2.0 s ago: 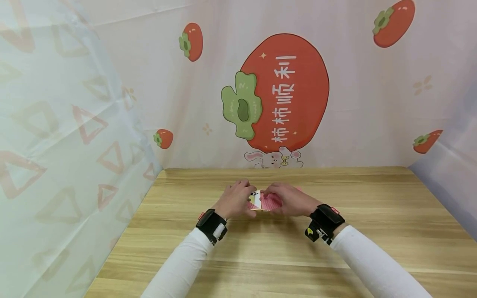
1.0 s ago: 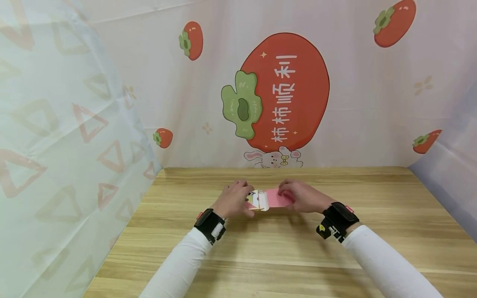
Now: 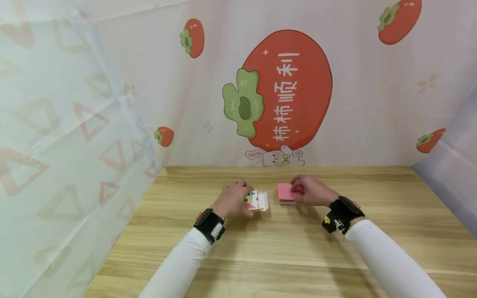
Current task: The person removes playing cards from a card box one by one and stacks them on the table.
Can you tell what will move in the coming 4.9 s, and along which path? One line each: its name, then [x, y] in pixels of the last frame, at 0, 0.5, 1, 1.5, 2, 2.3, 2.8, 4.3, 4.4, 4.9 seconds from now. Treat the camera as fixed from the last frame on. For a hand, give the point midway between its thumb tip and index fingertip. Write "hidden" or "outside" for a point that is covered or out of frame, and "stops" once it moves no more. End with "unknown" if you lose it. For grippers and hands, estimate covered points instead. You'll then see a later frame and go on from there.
right hand: [290, 198] [290, 198] [288, 198] [289, 198] [288, 199] [288, 199] [288, 199] [270, 196] [268, 198] [268, 201]

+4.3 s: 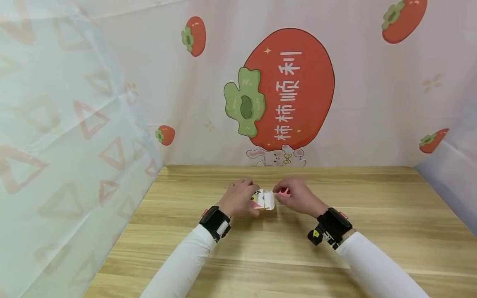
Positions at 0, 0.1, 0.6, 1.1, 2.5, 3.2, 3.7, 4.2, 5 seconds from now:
right hand: [272, 196] [270, 198] [269, 201] [267, 202] [277, 202] [273, 194] [266, 205] stops

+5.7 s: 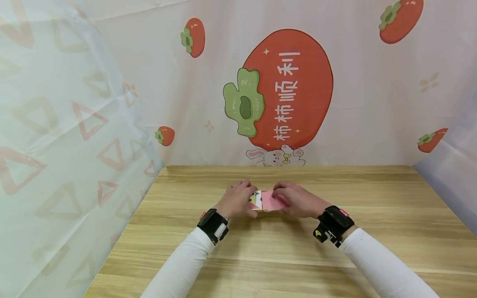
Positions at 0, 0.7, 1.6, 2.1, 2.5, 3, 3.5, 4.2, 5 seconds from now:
pink-backed playing card: [274, 200] [283, 194] [291, 192] [290, 192] [290, 192] [289, 192] [289, 193] [289, 193] [283, 192]
right hand: [273, 206] [282, 201] [290, 199] [290, 198] [289, 198] [288, 198] [288, 199] [288, 199] [267, 195]

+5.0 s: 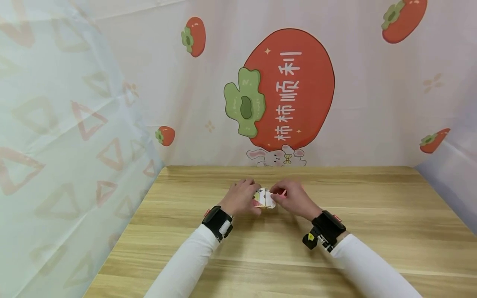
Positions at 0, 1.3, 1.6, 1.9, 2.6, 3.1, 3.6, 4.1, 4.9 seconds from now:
right hand: [268, 196] [269, 195] [269, 196] [271, 195] [279, 194] [265, 196] [264, 197] [265, 200] [272, 202]

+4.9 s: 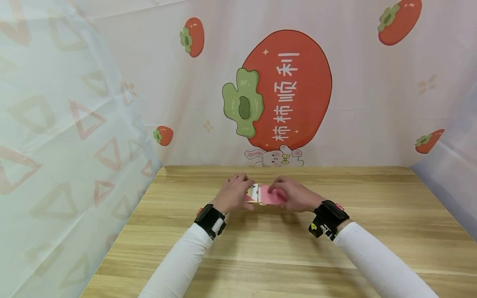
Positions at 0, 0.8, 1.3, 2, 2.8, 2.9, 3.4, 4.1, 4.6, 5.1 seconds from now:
pink-backed playing card: [274, 195] [287, 191] [288, 190] [284, 189] [284, 189] [284, 189] [284, 191] [291, 190] stops
right hand: [270, 202] [284, 197] [287, 197] [286, 197] [286, 199] [286, 199] [284, 200] [270, 192] [261, 201] [260, 199]

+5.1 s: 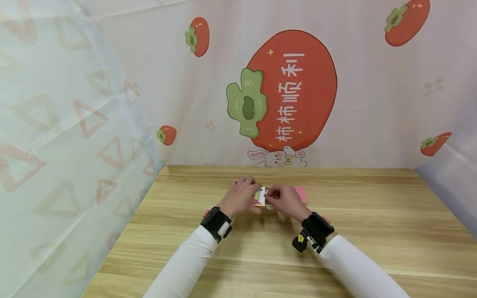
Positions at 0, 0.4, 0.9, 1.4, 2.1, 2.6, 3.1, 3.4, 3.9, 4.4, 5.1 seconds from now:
pink-backed playing card: hidden hidden [269, 195] [270, 196] [269, 197] [270, 198] [270, 198] [270, 198] [271, 199] [277, 198] [288, 191]
right hand: [263, 199] [264, 199] [266, 197] [273, 196] [271, 196] [267, 206] [267, 206] [267, 206] [268, 207] [273, 207] [284, 198]

